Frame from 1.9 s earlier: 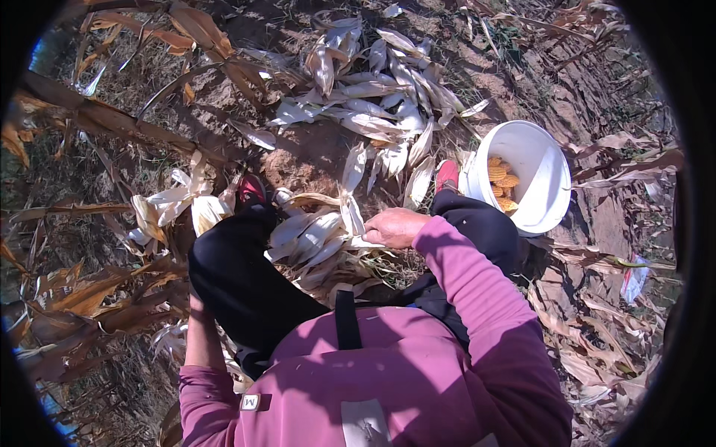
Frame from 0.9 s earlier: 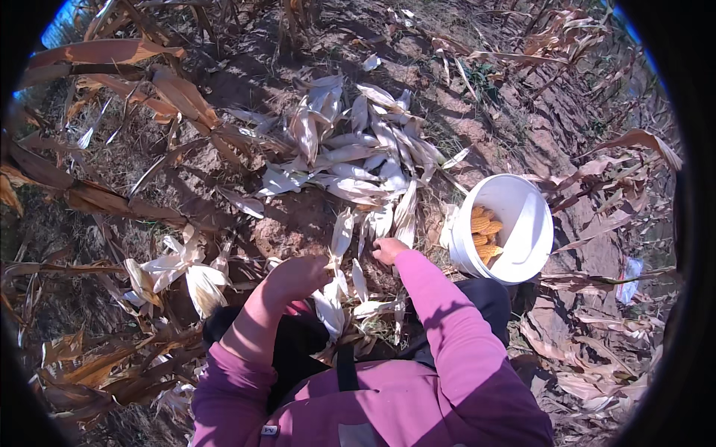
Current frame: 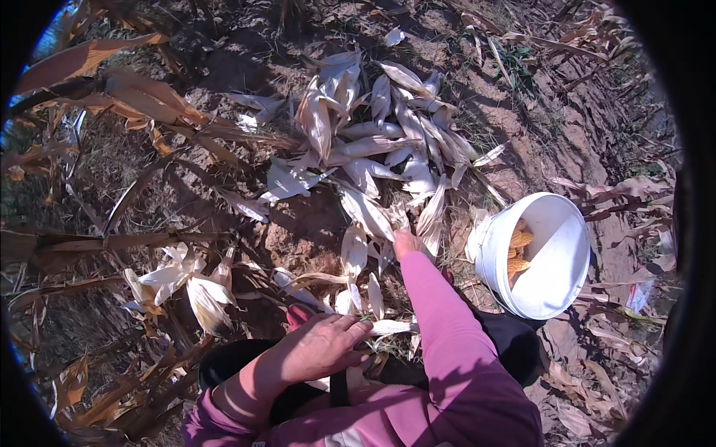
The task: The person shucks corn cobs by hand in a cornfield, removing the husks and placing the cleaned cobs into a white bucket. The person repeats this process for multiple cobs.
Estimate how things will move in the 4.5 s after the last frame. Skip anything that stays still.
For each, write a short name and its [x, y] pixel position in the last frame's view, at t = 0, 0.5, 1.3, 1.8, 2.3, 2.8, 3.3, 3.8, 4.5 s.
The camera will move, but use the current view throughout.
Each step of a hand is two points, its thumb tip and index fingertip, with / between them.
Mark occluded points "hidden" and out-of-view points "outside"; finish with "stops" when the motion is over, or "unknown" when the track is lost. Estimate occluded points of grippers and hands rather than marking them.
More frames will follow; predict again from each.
ear of corn: [367, 212] [401, 317] [392, 295] [343, 249] [281, 234] [315, 232] [375, 240] [381, 245] [380, 305]
left hand: [362, 357]/[372, 322] [384, 319]/[384, 298] [387, 277]/[390, 238] [307, 206]/[330, 197] [236, 187]/[266, 184] [271, 189]/[306, 187] [383, 243]/[354, 221] [394, 252]/[361, 230] [371, 233]/[394, 220]
right hand: [394, 239]/[394, 236] [410, 310]/[413, 297] [437, 218]/[413, 225] [342, 258]/[358, 221] [334, 344]/[331, 337] [361, 334]/[347, 323] [398, 238]/[403, 217] [392, 233]/[396, 216] [411, 242]/[405, 240]

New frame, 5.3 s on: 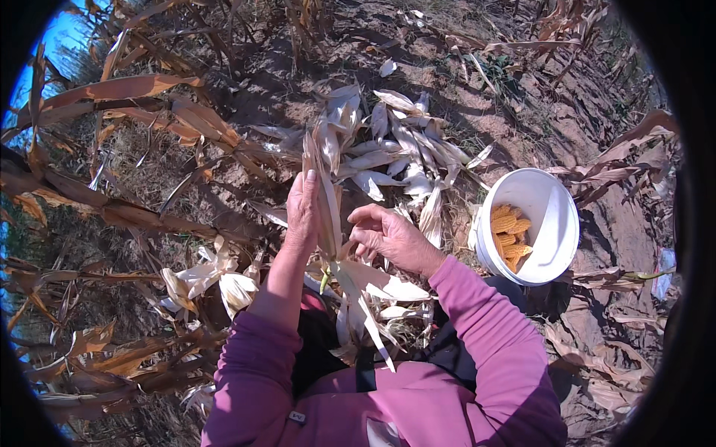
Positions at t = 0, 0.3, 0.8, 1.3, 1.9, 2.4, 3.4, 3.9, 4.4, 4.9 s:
ear of corn: [326, 212] [357, 203] [308, 209] [326, 208] [350, 204] [358, 204] [382, 192] [381, 204] [356, 192] [342, 194]
left hand: [308, 172]/[324, 178] [356, 193]/[364, 194] [266, 169]/[292, 172] [295, 171]/[326, 179] [330, 185]/[333, 181] [326, 182]/[333, 178] [381, 229]/[371, 195] [383, 233]/[366, 215] [353, 192]/[355, 196] [329, 187]/[345, 188]
right hand: [355, 237]/[351, 229] [366, 201]/[367, 193] [357, 253]/[360, 255] [339, 250]/[343, 217] [353, 241]/[363, 209] [348, 228]/[357, 199] [365, 202]/[381, 180] [400, 176]/[400, 175] [387, 191]/[394, 194] [356, 311]/[352, 306]

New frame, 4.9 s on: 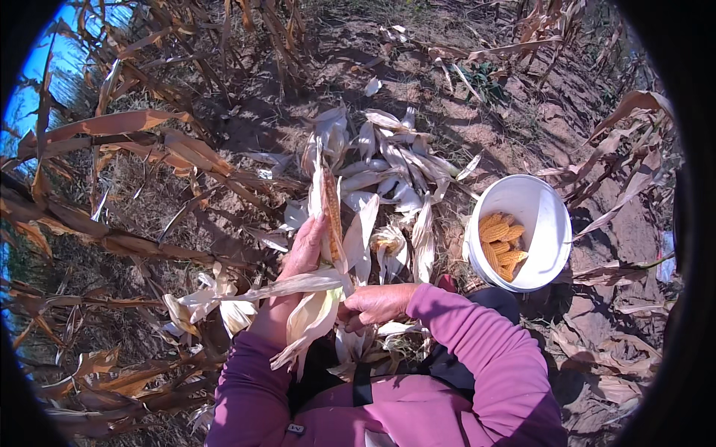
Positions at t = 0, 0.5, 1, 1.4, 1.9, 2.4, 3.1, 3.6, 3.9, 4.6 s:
ear of corn: [328, 218] [348, 224] [363, 247] [359, 225] [322, 214] [313, 214] [352, 232] [352, 232] [350, 232] [386, 195]
pale corn husk bunch: hidden hidden hidden hidden [405, 244] [356, 246] [349, 269] [353, 267] [352, 266] [363, 233]
left hand: [315, 212]/[331, 212] [326, 226]/[344, 222] [345, 255]/[363, 240] [373, 250]/[366, 208] [303, 208]/[315, 198] [291, 207]/[304, 189] [339, 220]/[344, 209] [341, 221]/[338, 202] [329, 215]/[331, 212] [271, 198]/[276, 199]
right hand: [348, 328]/[344, 325] [390, 188]/[389, 198] [388, 198]/[383, 223] [397, 187]/[381, 205] [400, 186]/[385, 217] [363, 248]/[367, 213] [351, 271]/[348, 239] [352, 264]/[352, 234] [353, 260]/[353, 235] [373, 231]/[375, 209]

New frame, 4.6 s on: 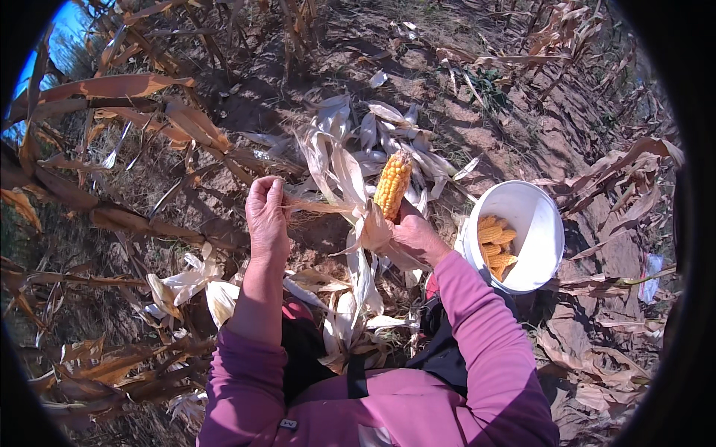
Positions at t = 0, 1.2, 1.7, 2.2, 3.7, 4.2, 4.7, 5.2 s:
ear of corn: [392, 187] [347, 204] [354, 208] [341, 207] [285, 204] [267, 211] [265, 216] [308, 212]
pale corn husk bunch: [365, 223] [404, 211] [414, 223] [387, 217] [358, 240] [363, 206] [205, 326] hidden
left hand: [276, 179]/[280, 181] [336, 205]/[344, 191] [341, 204]/[353, 198] [319, 202]/[328, 184] [260, 184]/[281, 177] [232, 187]/[280, 168] [233, 191]/[268, 176] [283, 182]/[311, 177]
right hand: [376, 221]/[379, 200] [362, 227]/[367, 201] [364, 222]/[373, 213] [390, 196]/[393, 185] [357, 250]/[366, 239] [367, 202]/[384, 195] [331, 225]/[324, 209] [327, 235]/[338, 239]

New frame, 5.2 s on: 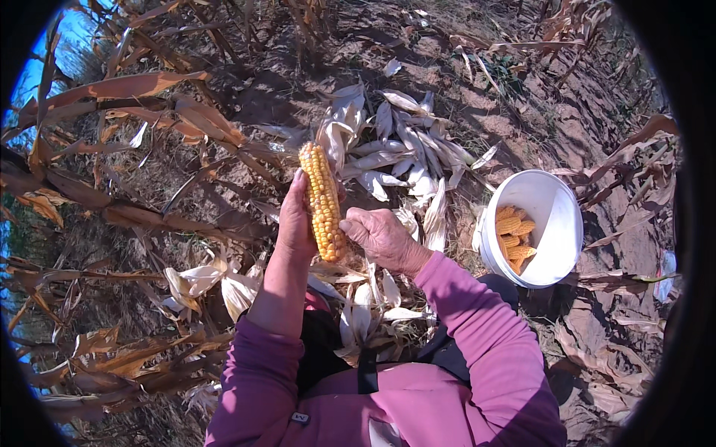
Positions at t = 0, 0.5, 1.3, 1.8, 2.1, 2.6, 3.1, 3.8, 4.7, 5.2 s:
ear of corn: [322, 202] [309, 201] [338, 187] [355, 195] [359, 196] [353, 198] [366, 201] [365, 191] [353, 209] [363, 217]
left hand: [296, 173]/[325, 167] [277, 171]/[305, 164] [320, 180]/[341, 175] [342, 191]/[354, 181] [353, 196]/[360, 181] [334, 189]/[358, 186] [366, 208]/[364, 181] [355, 214]/[353, 178] [342, 197]/[362, 199] [352, 203]/[371, 202]
right hand: [341, 226]/[353, 229] [329, 260]/[330, 248] [340, 233]/[349, 207] [371, 193]/[381, 198] [373, 185]/[389, 189] [393, 169]/[397, 165] [389, 178]/[397, 181] [398, 185]/[402, 182] [407, 182]/[402, 178] [394, 190]/[397, 177]

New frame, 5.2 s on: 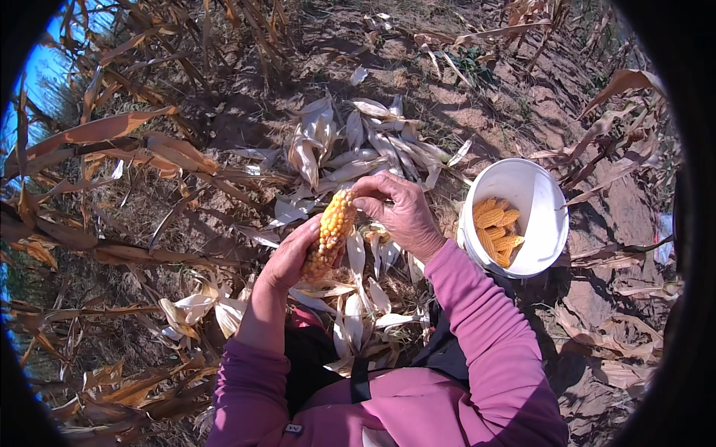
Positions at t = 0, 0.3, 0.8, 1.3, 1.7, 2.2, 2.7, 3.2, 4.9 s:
ear of corn: [330, 234] [331, 235] [319, 224] [333, 236] [337, 236] [326, 226] [331, 234] [318, 217] [311, 211]
left hand: [319, 221]/[339, 217] [318, 220]/[338, 217] [297, 208]/[335, 221] [324, 223]/[348, 227] [329, 227]/[346, 222] [309, 211]/[335, 218] [319, 216]/[346, 229] [298, 204]/[327, 207] [305, 205]/[307, 192]
right hand: [355, 204]/[357, 190] [358, 204]/[364, 199] [358, 232]/[366, 228] [357, 204]/[360, 195] [362, 202]/[370, 203] [367, 213]/[366, 200] [361, 202]/[359, 185] [361, 205]/[371, 210] [344, 235]/[349, 231]

